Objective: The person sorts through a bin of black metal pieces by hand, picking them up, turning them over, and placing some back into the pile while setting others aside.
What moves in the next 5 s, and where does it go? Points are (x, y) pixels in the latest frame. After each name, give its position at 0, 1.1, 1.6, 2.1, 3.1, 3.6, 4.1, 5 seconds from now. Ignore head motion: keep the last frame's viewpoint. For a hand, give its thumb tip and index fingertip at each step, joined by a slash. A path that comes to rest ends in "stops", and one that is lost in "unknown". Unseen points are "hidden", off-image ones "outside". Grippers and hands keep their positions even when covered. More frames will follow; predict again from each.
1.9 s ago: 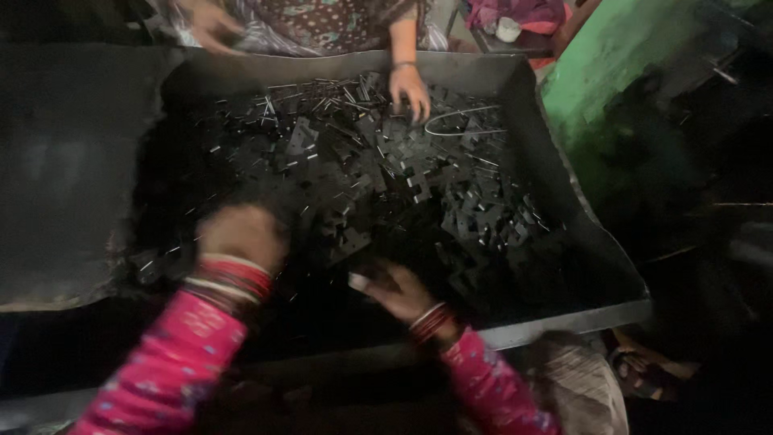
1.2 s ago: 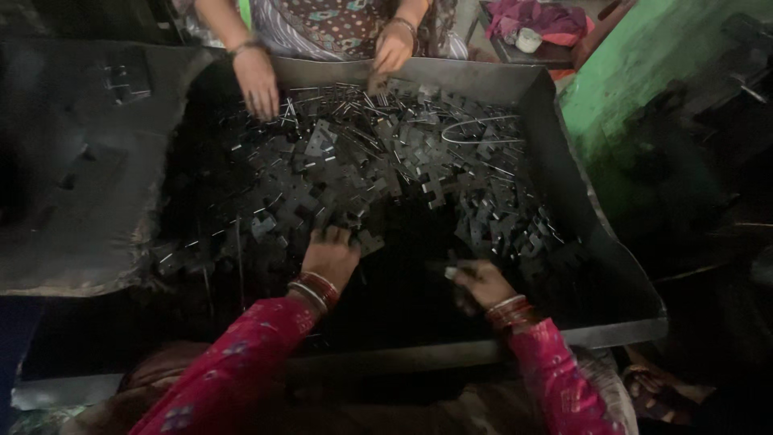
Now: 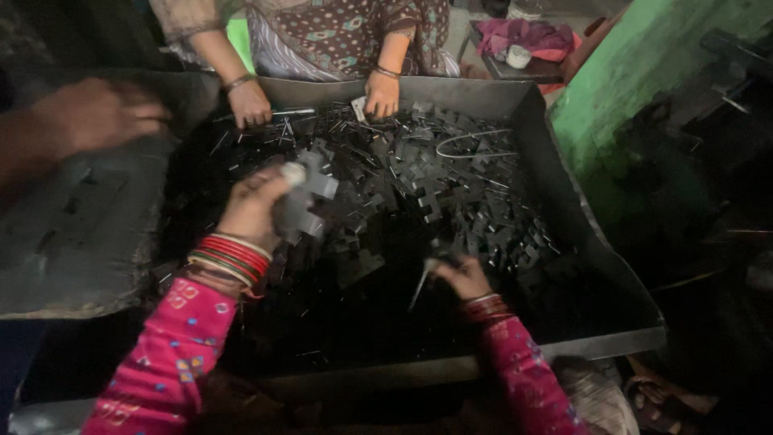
dark notched hinge plate: (358, 266) (358, 266) (358, 266) (358, 266) (358, 266) (358, 266) (364, 262) (346, 231)
gray notched hinge plate: hidden hidden (493, 233) (460, 253) (398, 291) hidden hidden hidden
hinge plate with pin: hidden hidden hidden hidden hidden hidden (479, 278) (477, 238)
left hand: (302, 188)/(309, 180) (141, 181)/(114, 180) (334, 272)/(332, 269) (346, 265)/(346, 254) (334, 267)/(331, 270) (151, 181)/(104, 153) (351, 282)/(358, 263) (347, 224)/(345, 214)
right hand: (429, 274)/(433, 264) (482, 299)/(485, 287) (509, 266)/(503, 244) (413, 285)/(407, 272) (399, 277)/(389, 272) (494, 294)/(504, 286) (475, 276)/(483, 274) (471, 242)/(472, 234)

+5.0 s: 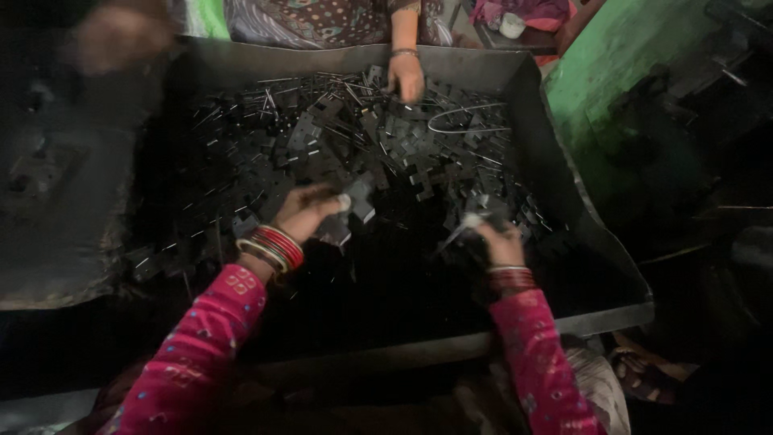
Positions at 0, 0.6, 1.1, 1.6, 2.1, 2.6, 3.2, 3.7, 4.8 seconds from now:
dark notched hinge plate: (345, 211) (373, 235) (231, 204) (52, 165) (52, 165) (52, 165) hidden hidden hidden
hinge plate with pin: (476, 222) (422, 257) hidden hidden hidden hidden hidden hidden hidden
gray hinge plate with holes: hidden hidden hidden (489, 232) (435, 233) (341, 213) (368, 236) hidden hidden
left hand: (344, 205)/(342, 194) (361, 261)/(357, 253) (161, 185)/(152, 192) (296, 240)/(283, 225) (323, 233)/(308, 225) (315, 194)/(310, 172) (367, 239)/(364, 219) (233, 199)/(221, 199) (299, 201)/(287, 201)
right hand: (470, 226)/(471, 218) (416, 265)/(418, 254) (510, 265)/(521, 258) (520, 247)/(516, 238) (440, 238)/(432, 232) (413, 267)/(400, 255) (448, 245)/(436, 244) (430, 272)/(441, 251) (506, 250)/(490, 237)

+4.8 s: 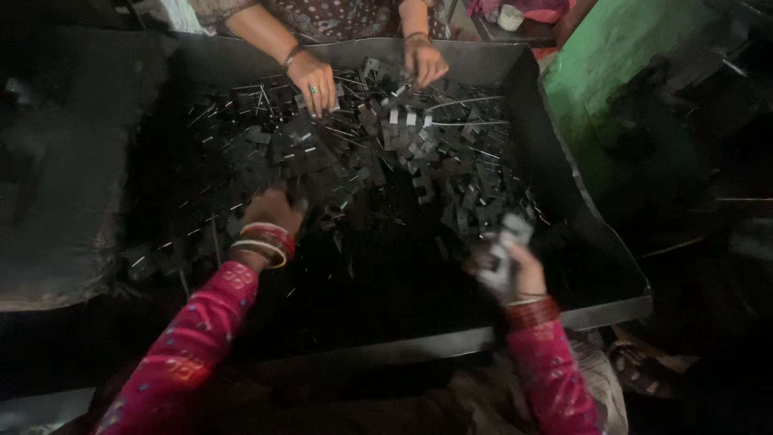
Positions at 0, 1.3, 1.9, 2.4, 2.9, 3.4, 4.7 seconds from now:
shiny notched hinge plate: (505, 253) (408, 247) hidden hidden hidden hidden hidden
shiny hinge plate with holes: hidden hidden (533, 254) (622, 202) (519, 230) (471, 260) hidden
gray notched hinge plate: hidden hidden hidden hidden hidden (369, 238) (297, 204)
black hinge plate: (294, 197) (370, 247) hidden hidden hidden hidden hidden
left hand: (299, 201)/(287, 201) (355, 236)/(352, 225) (283, 250)/(281, 252) (329, 313)/(323, 297) (348, 280)/(356, 271) (366, 240)/(364, 226) (294, 206)/(285, 193)
right hand: (506, 245)/(490, 232) (405, 255)/(410, 257) (515, 253)/(513, 248) (625, 192)/(621, 197) (504, 226)/(502, 227) (458, 254)/(448, 256) (459, 278)/(469, 270)

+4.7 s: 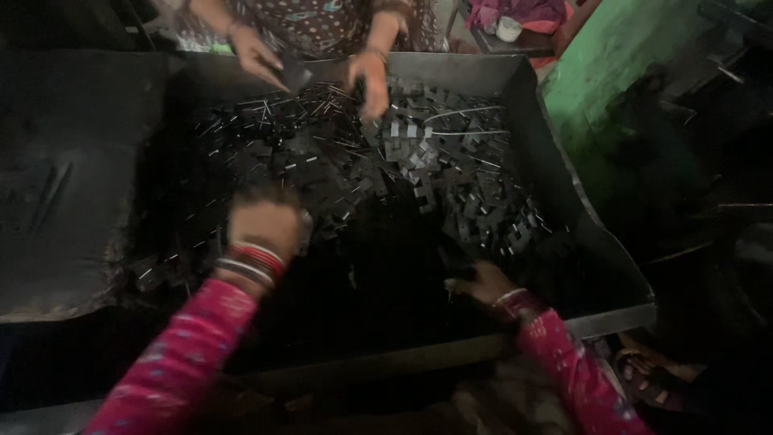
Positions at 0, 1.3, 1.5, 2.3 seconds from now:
dark notched hinge plate: hidden (291, 275) (311, 251) hidden
hinge plate with pin: hidden (423, 273) (474, 236) hidden
left hand: (290, 222)/(281, 210) (290, 249)/(290, 245) (288, 230)/(286, 214) (182, 194)/(166, 193)
right hand: (455, 287)/(465, 279) (411, 289)/(409, 275) (468, 247)/(459, 244) (413, 263)/(427, 240)

